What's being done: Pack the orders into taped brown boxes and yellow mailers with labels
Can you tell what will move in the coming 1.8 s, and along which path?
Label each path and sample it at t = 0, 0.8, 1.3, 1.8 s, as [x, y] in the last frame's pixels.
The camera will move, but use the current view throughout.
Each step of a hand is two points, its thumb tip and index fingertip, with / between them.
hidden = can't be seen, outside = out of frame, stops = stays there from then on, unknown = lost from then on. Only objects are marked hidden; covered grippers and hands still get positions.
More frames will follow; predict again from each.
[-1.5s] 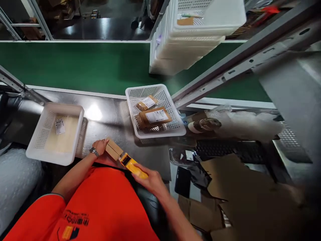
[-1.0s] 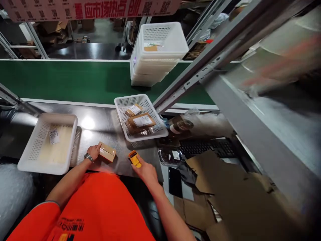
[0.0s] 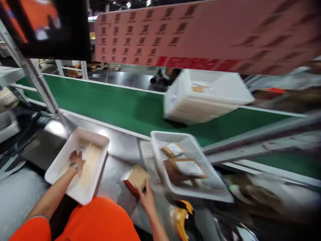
small brown cardboard box: [136, 179] [141, 181] [146, 183] [150, 188]
white shipping label: [81, 151] [114, 169] [155, 191] [153, 182]
left hand: [84, 160]/[81, 153] [102, 160]/[104, 158] [153, 201]/[147, 198] [156, 194]/[152, 191]

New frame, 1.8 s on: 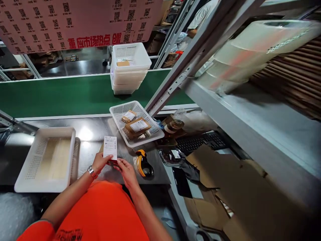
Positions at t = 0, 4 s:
small brown cardboard box: [107, 153] [117, 160]
white shipping label: [110, 147] [120, 159]
left hand: [114, 155]/[113, 155] [107, 150]/[107, 148]
right hand: [117, 159]/[114, 159] [123, 163]/[124, 167]

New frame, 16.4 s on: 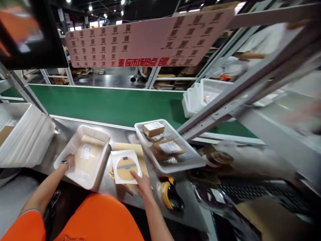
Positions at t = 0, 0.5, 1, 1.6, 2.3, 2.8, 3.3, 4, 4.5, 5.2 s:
white sleeve with tan disc: hidden [124, 178] [147, 191] [134, 187] [144, 196] [161, 213] [150, 190] [146, 184] stops
small tan packet: hidden hidden hidden hidden hidden [138, 188] [135, 178] [124, 181] [122, 180] [123, 175]

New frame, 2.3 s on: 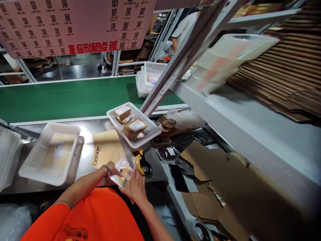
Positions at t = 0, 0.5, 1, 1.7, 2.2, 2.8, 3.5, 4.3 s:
white sleeve with tan disc: [122, 173] [136, 181] [126, 166] [122, 162] [122, 162] [122, 162] [118, 163] [118, 169]
small tan packet: hidden [118, 168] [114, 160] [103, 168] [102, 168] [102, 163] [102, 165] hidden
right hand: [122, 186]/[131, 167] [136, 187]/[137, 178] [127, 174]/[131, 165] [105, 155]/[107, 161] [101, 157]/[104, 163] [105, 164]/[107, 163] [119, 176]/[123, 154] [120, 165]/[127, 160]

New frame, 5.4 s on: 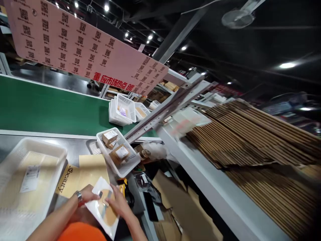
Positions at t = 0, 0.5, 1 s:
right hand: [108, 199]/[108, 185] [102, 229]/[110, 189] [107, 216]/[107, 194]

